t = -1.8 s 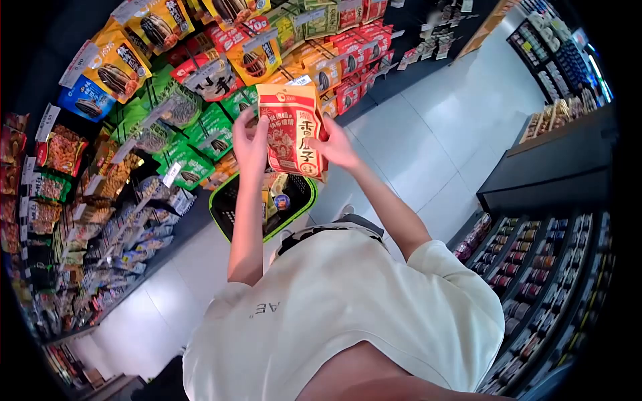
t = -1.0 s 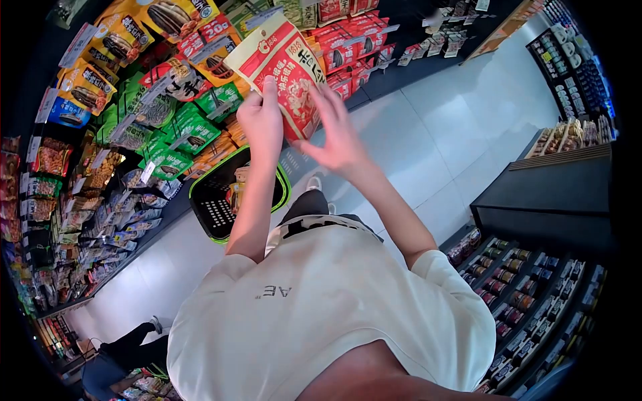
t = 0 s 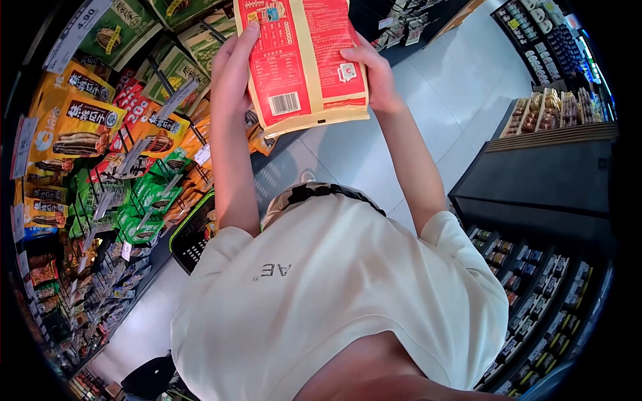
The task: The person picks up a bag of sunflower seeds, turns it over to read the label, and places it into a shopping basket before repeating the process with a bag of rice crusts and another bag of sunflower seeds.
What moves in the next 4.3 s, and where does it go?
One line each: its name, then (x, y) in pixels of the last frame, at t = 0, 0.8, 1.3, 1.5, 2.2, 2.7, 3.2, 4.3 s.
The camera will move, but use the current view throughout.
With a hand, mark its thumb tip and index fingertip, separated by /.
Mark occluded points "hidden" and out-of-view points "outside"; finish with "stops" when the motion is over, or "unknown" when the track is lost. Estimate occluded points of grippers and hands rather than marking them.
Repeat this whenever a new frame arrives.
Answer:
red and tan sunflower seed bag: (303, 52) (306, 11) (363, 17) (372, 14) (375, 19) (389, 11) (399, 10) (398, 25)
left hand: (251, 28)/(264, 32) outside (338, 5)/(334, 8) (354, 3)/(349, 9) (351, 8)/(347, 11) outside/(357, 2) outside/(368, 1) (374, 16)/(372, 19)
right hand: (344, 53)/(326, 30) (352, 24)/(331, 8) (384, 17)/(369, 5) (384, 9)/(374, 6) (383, 7)/(373, 5) outside outside (406, 11)/(396, 8)

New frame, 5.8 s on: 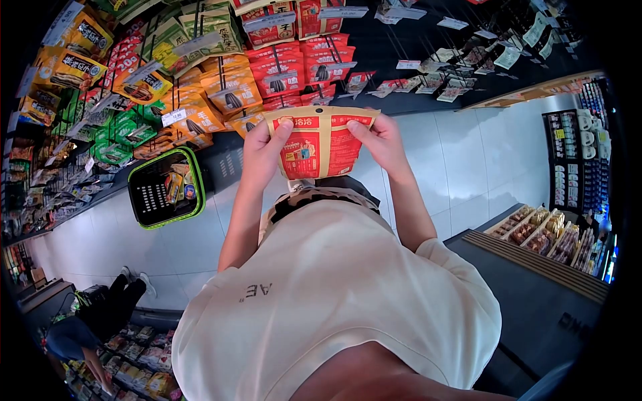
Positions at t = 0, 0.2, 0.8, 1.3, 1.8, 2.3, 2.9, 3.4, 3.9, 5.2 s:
red and tan sunflower seed bag: (321, 143) (322, 144) (314, 136) (295, 89) (289, 72) (281, 61) (281, 57) (278, 49) (276, 45) (277, 35)
left hand: (286, 122)/(293, 120) (288, 123)/(295, 120) (279, 111)/(286, 108) (273, 56)/(273, 51) (261, 43)/(261, 34) (255, 29)/(248, 21) (260, 17)/(255, 14) (250, 10)/(235, 7) (247, 17)/(238, 12) (213, 199)/(217, 200)
right hand: (351, 125)/(346, 119) (353, 125)/(347, 119) (340, 111)/(335, 105) (313, 51)/(308, 51) (305, 33)/(299, 35) (292, 24)/(293, 28) (290, 17)/(291, 19) (283, 9)/(284, 4) (287, 12)/(289, 6) (295, 165)/(298, 167)

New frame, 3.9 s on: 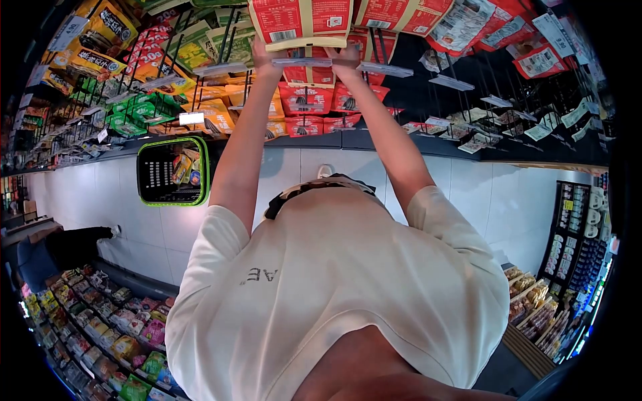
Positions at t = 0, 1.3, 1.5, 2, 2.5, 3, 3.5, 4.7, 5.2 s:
red and tan sunflower seed bag: (308, 70) (287, 58) stops
black shopping basket with green rim: (173, 171) (173, 171) (173, 171) (173, 171) (173, 171) (173, 171) (173, 171) (177, 173) (187, 176)
left hand: (282, 39)/(274, 32) (215, 201)/(218, 203) (210, 203)/(213, 203) (187, 224)/(191, 224) (163, 248)/(166, 248) (140, 238)/(144, 238) (131, 229)/(134, 230) (139, 256)/(142, 257) (136, 251)/(139, 252)
right hand: (326, 45)/(330, 37) (298, 197)/(300, 198) (290, 204)/(293, 205) (264, 233)/(266, 233) (240, 250)/(242, 251) (207, 229)/(210, 228) (188, 218)/(196, 213) (205, 192)/(213, 191) (213, 198)/(220, 198)

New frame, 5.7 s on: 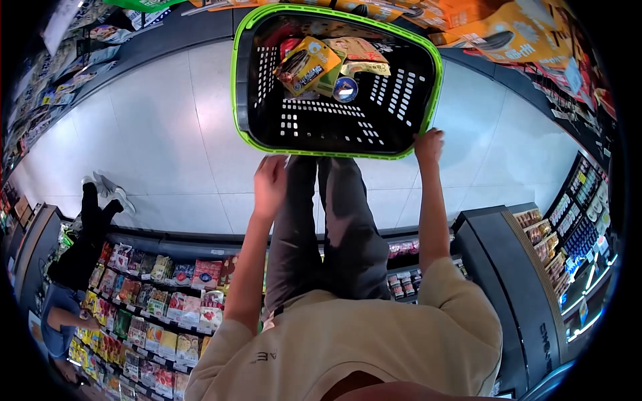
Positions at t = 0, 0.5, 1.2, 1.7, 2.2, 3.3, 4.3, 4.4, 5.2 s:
yellow sunflower seed bag: (307, 66) (305, 65) (383, 130) (485, 264) hidden hidden hidden hidden hidden
black shopping basket with green rim: (336, 82) (499, 196) stops
left hand: (281, 163)/(284, 157) (299, 79)/(290, 80) (363, 149)/(353, 147) (459, 279)/(459, 223) unknown
right hand: (417, 130)/(429, 130) (326, 65)/(333, 55) (415, 136)/(413, 129) (524, 280)/(525, 263) unknown

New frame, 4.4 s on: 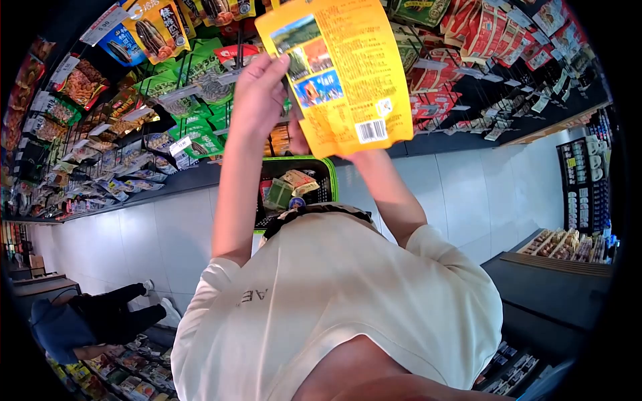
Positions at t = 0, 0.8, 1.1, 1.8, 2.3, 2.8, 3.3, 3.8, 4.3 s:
yellow sunflower seed bag: (339, 75) (333, 58) (342, 72) (344, 49) (339, 35) (331, 11) (329, 14) (327, 1) outside
left hand: (283, 57)/(293, 51) (283, 22)/(290, 22) (312, 34)/(318, 36) outside outside outside outside outside outside
right hand: (351, 84)/(310, 93) (390, 50)/(375, 43) (390, 56)/(376, 48) (389, 35)/(373, 32) outside outside outside outside outside

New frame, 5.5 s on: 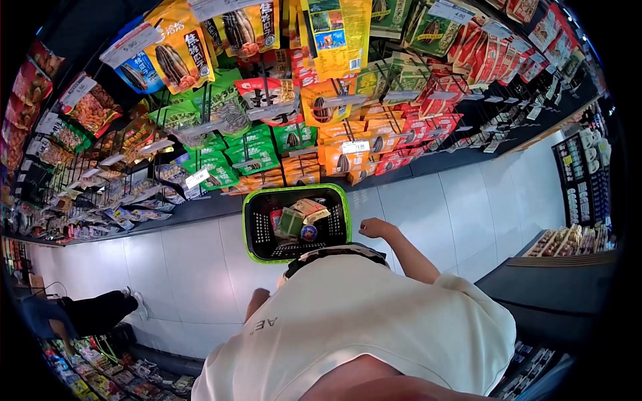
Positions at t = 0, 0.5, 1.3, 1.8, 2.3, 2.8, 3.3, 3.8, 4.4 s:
left hand: (268, 298)/(268, 295) (253, 265)/(256, 266) (257, 289)/(259, 289) (256, 303)/(259, 302) (235, 291)/(238, 290) (225, 285)/(228, 285) (293, 241)/(292, 238) (305, 229)/(300, 224) (310, 221)/(306, 218)
right hand: (360, 232)/(364, 228) (371, 264)/(371, 266) (362, 267)/(361, 270) (365, 266)/(363, 269) (346, 267)/(344, 269) (325, 263)/(327, 261) (322, 225)/(331, 218) (319, 213)/(328, 208) (321, 213)/(324, 212)

